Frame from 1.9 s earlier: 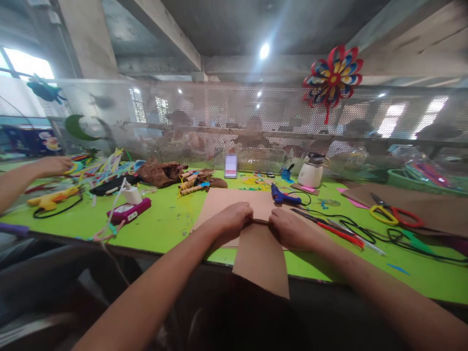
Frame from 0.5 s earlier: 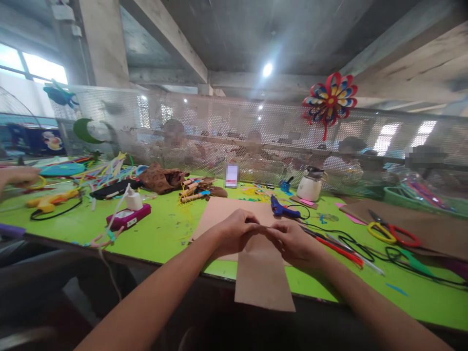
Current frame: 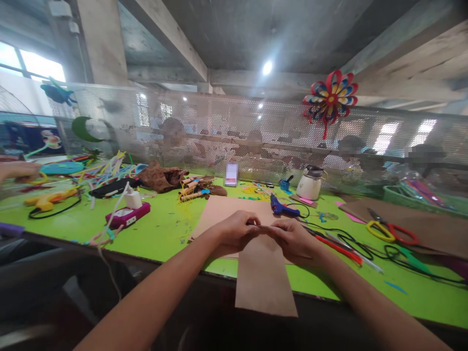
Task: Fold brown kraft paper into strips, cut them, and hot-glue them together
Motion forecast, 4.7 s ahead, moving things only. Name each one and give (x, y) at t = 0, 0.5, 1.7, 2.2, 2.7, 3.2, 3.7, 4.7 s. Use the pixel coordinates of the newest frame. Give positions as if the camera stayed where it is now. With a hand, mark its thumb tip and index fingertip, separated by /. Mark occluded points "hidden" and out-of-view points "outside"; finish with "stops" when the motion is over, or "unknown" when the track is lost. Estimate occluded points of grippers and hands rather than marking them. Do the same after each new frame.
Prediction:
brown kraft paper strip: (264, 272) (271, 272) (249, 262) (248, 248) (248, 245) (248, 247) (251, 247) (267, 242)
left hand: (260, 231)/(260, 232) (262, 233)/(263, 235) (248, 230)/(250, 233) (244, 223)/(250, 224) (253, 229)/(250, 231) (251, 235)/(253, 235) (251, 235)/(247, 240) (250, 212)/(244, 222)
right hand: (269, 229)/(273, 242) (265, 233)/(262, 238) (259, 227)/(261, 238) (253, 222)/(258, 229) (257, 227)/(259, 239) (255, 231)/(256, 239) (259, 228)/(262, 239) (276, 206)/(271, 216)

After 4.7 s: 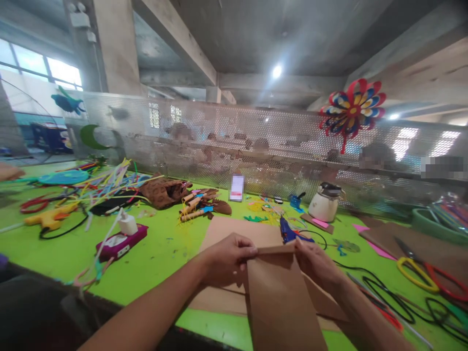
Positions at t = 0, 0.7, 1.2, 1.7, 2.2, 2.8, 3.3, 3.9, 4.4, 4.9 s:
brown kraft paper strip: (281, 297) (267, 298) (258, 298) (260, 280) (261, 299) (258, 310) (258, 306) (258, 300) (258, 307) (258, 322)
left hand: (260, 254)/(252, 264) (265, 260)/(265, 265) (258, 273)/(259, 273) (252, 267)/(254, 264) (255, 265)/(255, 267) (247, 268)/(251, 272) (250, 261)/(252, 266) (262, 266)/(249, 273) (262, 276)/(262, 276) (257, 280)/(260, 280)

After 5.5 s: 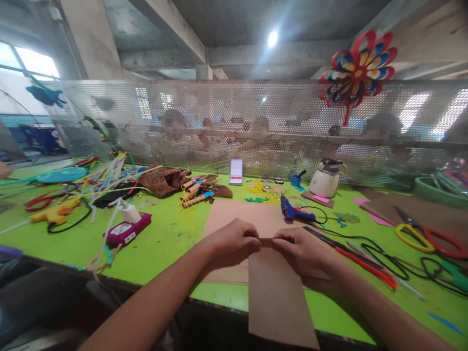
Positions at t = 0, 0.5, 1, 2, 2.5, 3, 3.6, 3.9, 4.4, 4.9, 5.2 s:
brown kraft paper strip: (278, 292) (272, 292) (269, 290) (266, 284) (277, 287) (269, 270) (263, 277) (262, 278) (265, 278) (263, 279) (266, 283)
left hand: (256, 245)/(256, 251) (263, 241)/(264, 247) (262, 245)/(265, 246) (256, 244)/(258, 246) (266, 264)/(271, 264) unknown
right hand: (273, 243)/(275, 253) (273, 240)/(279, 252) (266, 245)/(270, 257) (281, 238)/(271, 240) (284, 266)/(275, 265) (268, 248)/(266, 257) (264, 241)/(262, 243) (263, 241)/(264, 246) (268, 242)/(267, 246) (273, 248)/(269, 250) (267, 244)/(269, 250)

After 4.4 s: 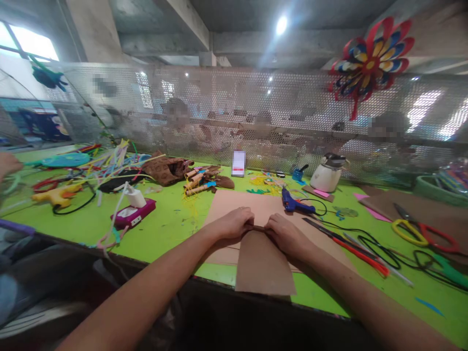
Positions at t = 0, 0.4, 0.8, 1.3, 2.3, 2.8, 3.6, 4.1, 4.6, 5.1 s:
brown kraft paper strip: (263, 262) (262, 263) (265, 267) (268, 265) (266, 269) (268, 265) (270, 272) (270, 272) (271, 270) (278, 269)
left hand: (251, 227)/(251, 229) (248, 227)/(250, 230) (259, 231)/(251, 228) (253, 231)/(250, 231) (249, 225)/(251, 228) (265, 220)/(261, 230) (268, 226)/(262, 234) (268, 230)/(266, 234) (269, 234)/(268, 234) (268, 233)/(264, 239)
right hand: (267, 230)/(266, 234) (273, 236)/(269, 238) (267, 232)/(269, 237) (274, 238)/(270, 241) (275, 237)/(274, 243) (278, 231)/(268, 223) (275, 221)/(280, 238) (275, 225)/(279, 240) (274, 231)/(274, 239) (275, 231)/(273, 236)

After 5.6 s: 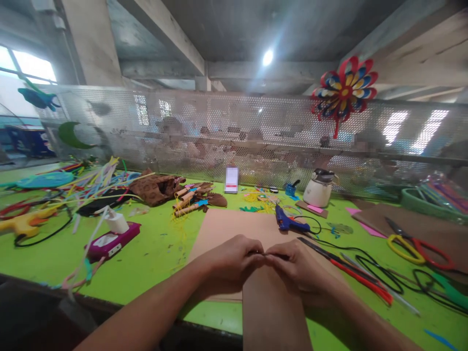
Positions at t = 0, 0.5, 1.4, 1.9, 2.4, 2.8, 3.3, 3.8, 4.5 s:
brown kraft paper strip: (272, 306) (266, 297) (277, 300) (252, 281) (256, 299) (260, 298) (263, 283) (263, 283) (264, 291)
left hand: (264, 260)/(262, 267) (255, 254)/(250, 263) (263, 282)/(265, 287) (260, 239)/(261, 246) (256, 255)/(255, 256) (257, 255)/(255, 255) (260, 256)/(256, 258) (253, 254)/(255, 259) (259, 256)/(255, 256)
right hand: (267, 257)/(267, 269) (272, 250)/(277, 262) (284, 294)/(267, 287) (275, 252)/(266, 258) (258, 255)/(258, 262) (259, 255)/(257, 259) (265, 261)/(263, 267) (266, 262)/(267, 267) (266, 257)/(270, 261)

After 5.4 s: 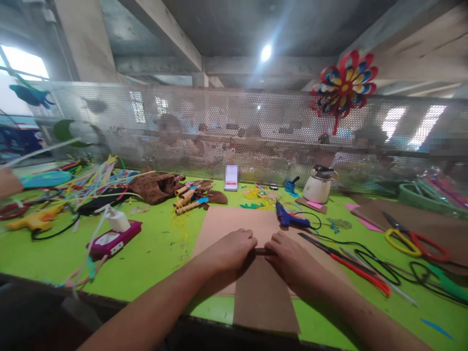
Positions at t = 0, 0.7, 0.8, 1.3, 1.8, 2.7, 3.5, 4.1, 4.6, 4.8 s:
brown kraft paper strip: (264, 291) (261, 290) (260, 290) (263, 295) (263, 293) (271, 298) (276, 283) (304, 294) (272, 281) (263, 281)
left hand: (253, 253)/(251, 254) (258, 248)/(253, 253) (260, 247)/(254, 255) (262, 250)/(258, 260) (266, 253)/(264, 258) (263, 256)/(257, 262) (255, 246)/(250, 255) (267, 247)/(260, 259) unknown
right hand: (270, 256)/(272, 261) (274, 263)/(267, 259) (274, 265)/(267, 259) (270, 262)/(268, 260) (268, 252)/(269, 265) (270, 252)/(269, 260) (282, 243)/(290, 254) (291, 248)/(273, 229) (278, 246)/(274, 250) (272, 245)/(269, 250)

